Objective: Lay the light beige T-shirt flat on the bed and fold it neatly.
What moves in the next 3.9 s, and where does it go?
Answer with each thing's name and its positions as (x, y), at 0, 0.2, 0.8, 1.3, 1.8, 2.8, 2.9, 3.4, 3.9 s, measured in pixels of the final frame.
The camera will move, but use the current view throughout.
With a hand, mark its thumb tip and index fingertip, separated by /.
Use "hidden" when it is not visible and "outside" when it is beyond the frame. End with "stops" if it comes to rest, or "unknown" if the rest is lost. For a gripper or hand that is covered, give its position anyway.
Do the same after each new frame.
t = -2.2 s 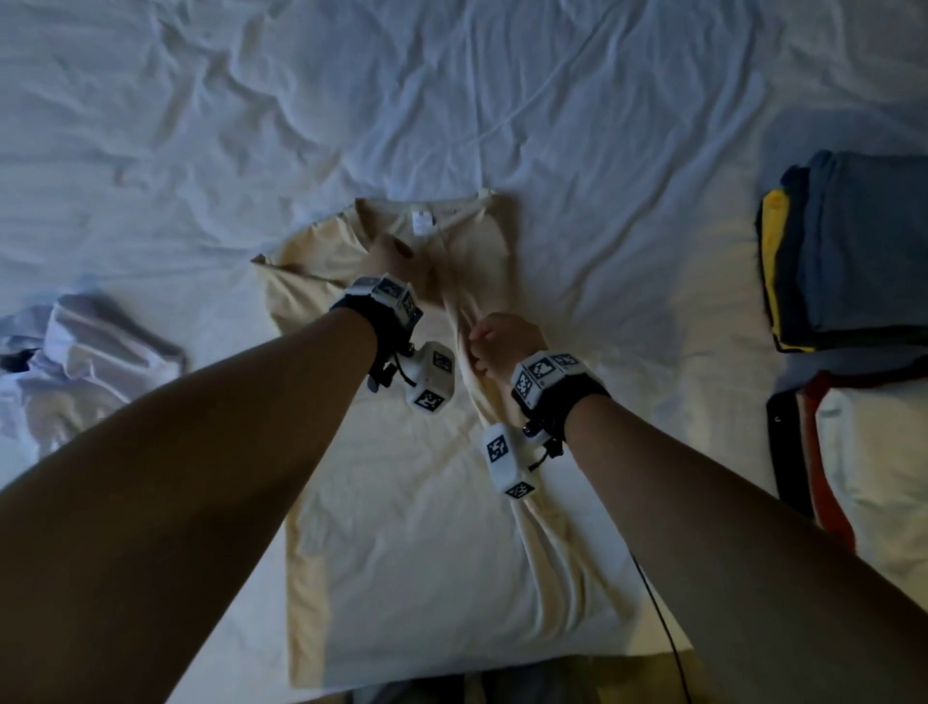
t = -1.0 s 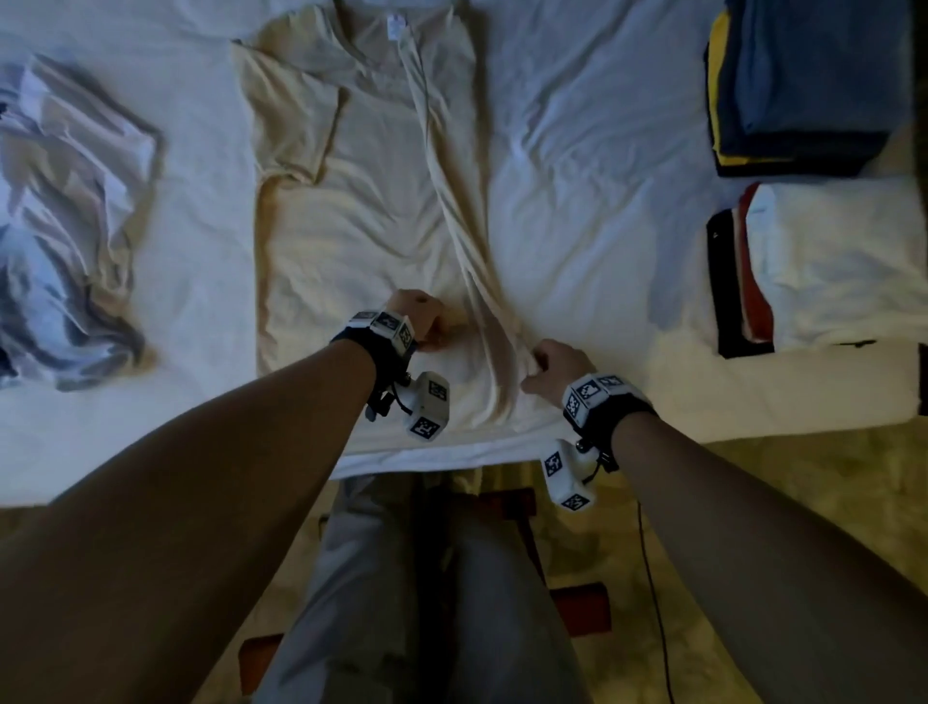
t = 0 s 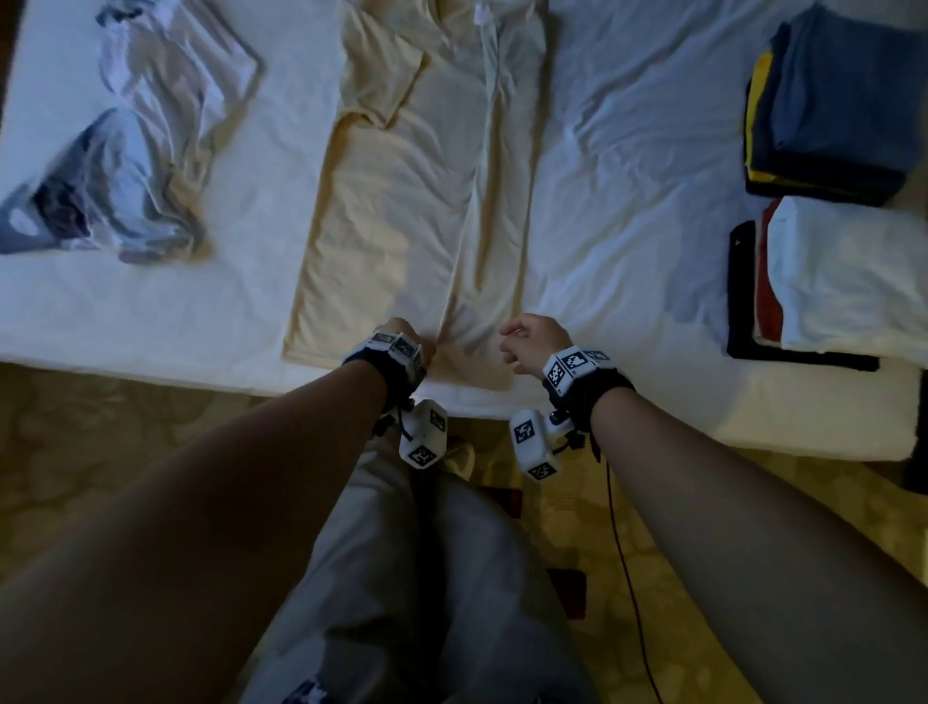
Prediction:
light beige T-shirt: (428, 174) (426, 184) (426, 184) (428, 183) (430, 144) (444, 169) stops
left hand: (429, 346)/(418, 349) (411, 283)/(413, 293) (347, 60)/(336, 80) (364, 38)/(359, 43) outside (382, 102)/(385, 114) (378, 133)/(381, 145) (353, 285)/(347, 286) (371, 299)/(376, 304)
right hand: (505, 336)/(499, 332) (498, 291)/(488, 287) (444, 109)/(436, 100) (405, 57)/(399, 47) (382, 23)/(398, 28) (453, 112)/(452, 134) (448, 139)/(441, 146) (412, 243)/(404, 241) (388, 292)/(390, 297)

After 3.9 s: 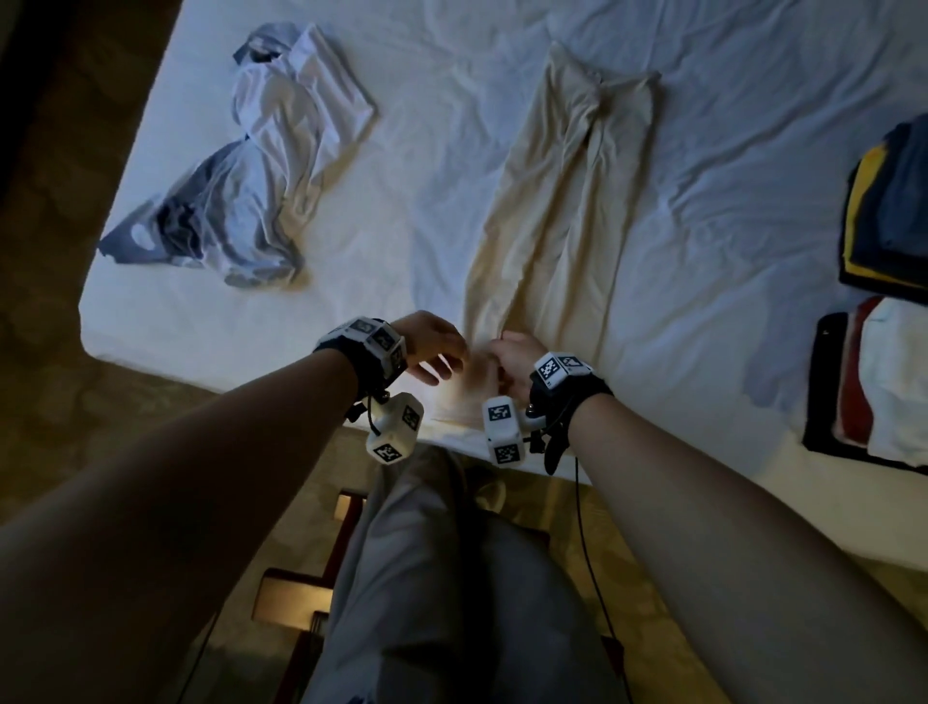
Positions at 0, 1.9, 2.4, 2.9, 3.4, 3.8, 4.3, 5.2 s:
light beige T-shirt: (551, 240) (561, 243) (561, 243) (559, 238) (562, 231) (557, 231) (562, 224) (554, 247)
left hand: (460, 354)/(463, 359) (482, 324)/(480, 337) (535, 133)/(534, 137) (563, 72)/(569, 50) (555, 49)/(547, 50) (597, 93)/(582, 90) (598, 66)/(589, 59) (503, 302)/(487, 316)
right hand: (475, 347)/(475, 351) (590, 372)/(589, 382) (623, 202)/(618, 196) (645, 105)/(650, 76) (658, 79)/(655, 79) (605, 93)/(598, 97) (621, 74)/(620, 77) (573, 319)/(578, 342)

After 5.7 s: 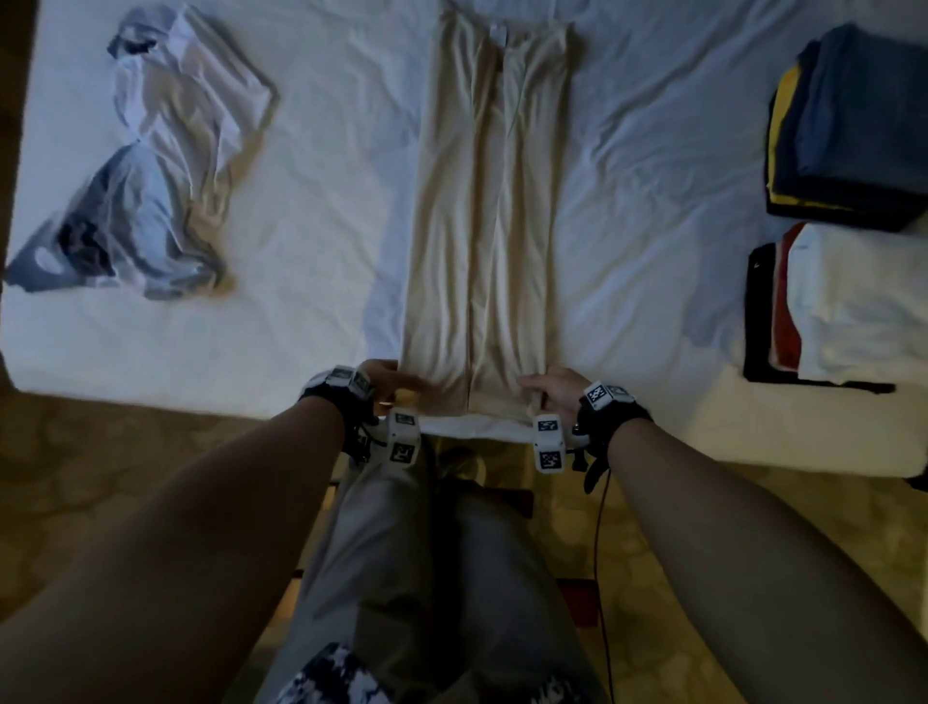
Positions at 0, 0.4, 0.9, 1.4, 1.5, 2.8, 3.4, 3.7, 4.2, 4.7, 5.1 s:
light beige T-shirt: (484, 218) (484, 228) (490, 212) (489, 168) (489, 163) (488, 180) (489, 240) (494, 184) (487, 160) (488, 165) (578, 101)
left hand: (429, 387)/(420, 381) (415, 406)/(399, 386) (431, 376)/(433, 350) (446, 231)/(453, 235) (453, 208)/(454, 214) (418, 305)/(408, 296) (413, 329)/(421, 324) (410, 242)/(415, 232) (421, 76)/(420, 80) (448, 100)/(433, 99) (511, 46)/(509, 46)
right hand: (513, 383)/(519, 393) (530, 404)/(542, 373) (511, 390)/(511, 366) (529, 247)/(506, 247) (531, 222)/(509, 225) (532, 310)/(533, 311) (548, 345)/(547, 339) (569, 262)/(566, 251) (561, 100)/(559, 107) (530, 96)/(537, 111) (647, 115)/(654, 107)

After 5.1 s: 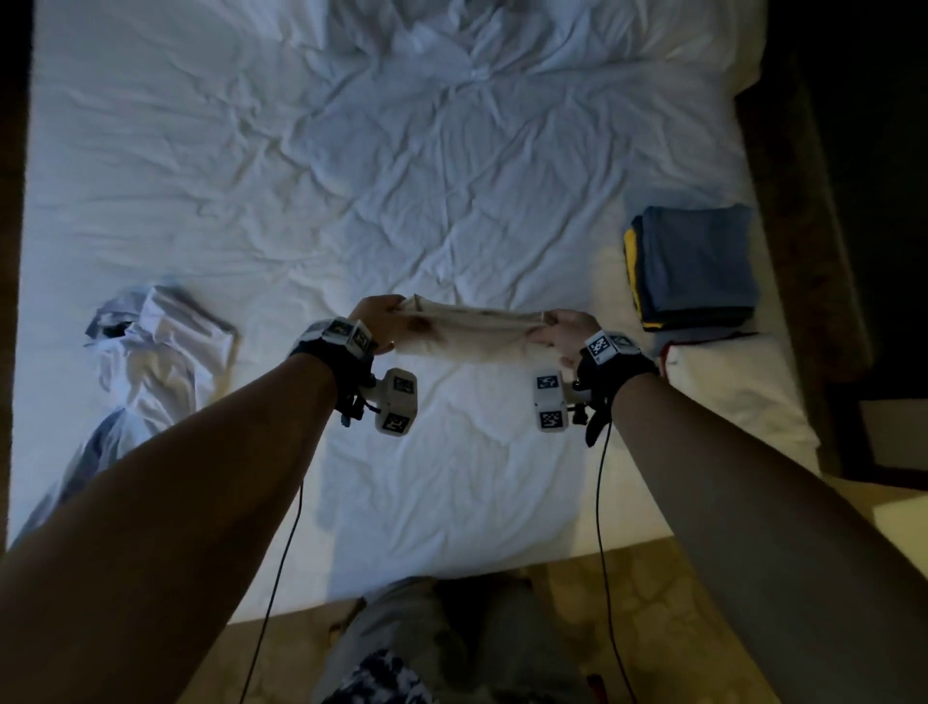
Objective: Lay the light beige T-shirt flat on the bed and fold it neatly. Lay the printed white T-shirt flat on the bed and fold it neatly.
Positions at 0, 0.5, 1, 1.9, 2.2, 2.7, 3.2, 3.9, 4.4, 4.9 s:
light beige T-shirt: (476, 331) (701, 380) (838, 403) (752, 397) (754, 391) (725, 390) stops
printed white and blue T-shirt: (142, 385) (142, 385) (142, 385) (142, 385) (142, 385) (142, 385) (142, 385) (142, 385) (142, 385) (158, 400)
left hand: (419, 316)/(417, 316) (665, 335)/(654, 332) (821, 383)/(805, 368) (727, 337)/(719, 345) (729, 336)/(709, 336) (739, 310)/(730, 315) (490, 346)/(489, 347) (86, 464)/(90, 472) (133, 483)/(121, 485) (90, 485)/(90, 489)
right hand: (526, 334)/(531, 321) (773, 384)/(776, 367) (908, 399)/(914, 391) (801, 340)/(789, 334) (810, 332)/(792, 329) (775, 312)/(764, 311) (584, 315)/(567, 317) (203, 392)/(189, 402) (184, 428)/(168, 406) (184, 406)/(189, 403)

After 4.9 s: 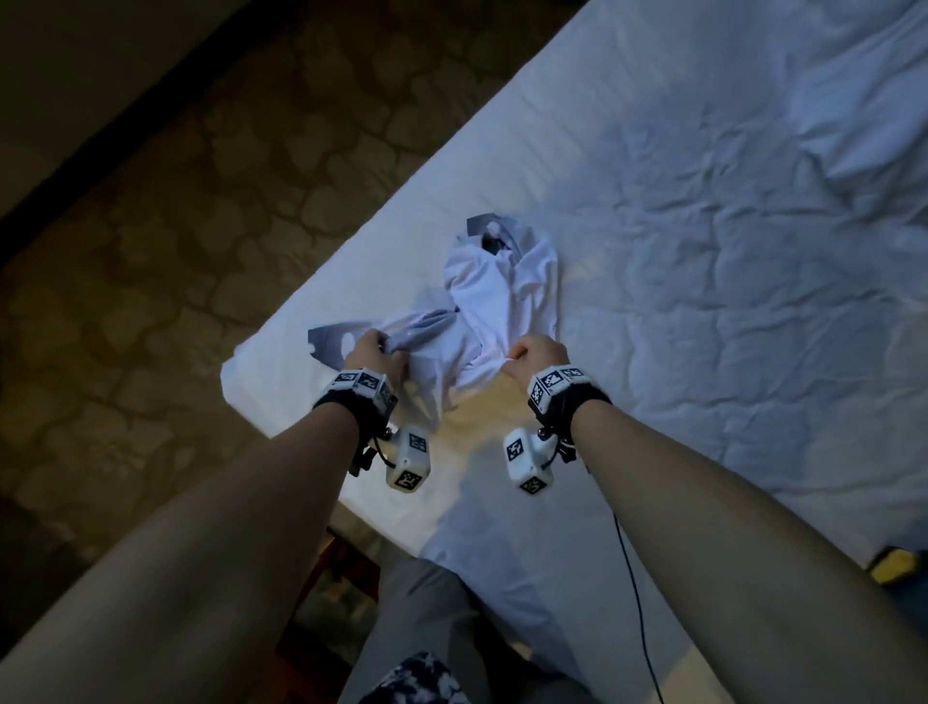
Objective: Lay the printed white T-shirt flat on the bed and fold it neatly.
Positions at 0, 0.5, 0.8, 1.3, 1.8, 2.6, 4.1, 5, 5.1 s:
printed white and blue T-shirt: (464, 319) (580, 365) (789, 502) outside outside outside outside outside outside
left hand: (400, 356)/(391, 354) (571, 323)/(569, 298) outside unknown
right hand: (509, 368)/(510, 366) (737, 331)/(754, 375) outside unknown

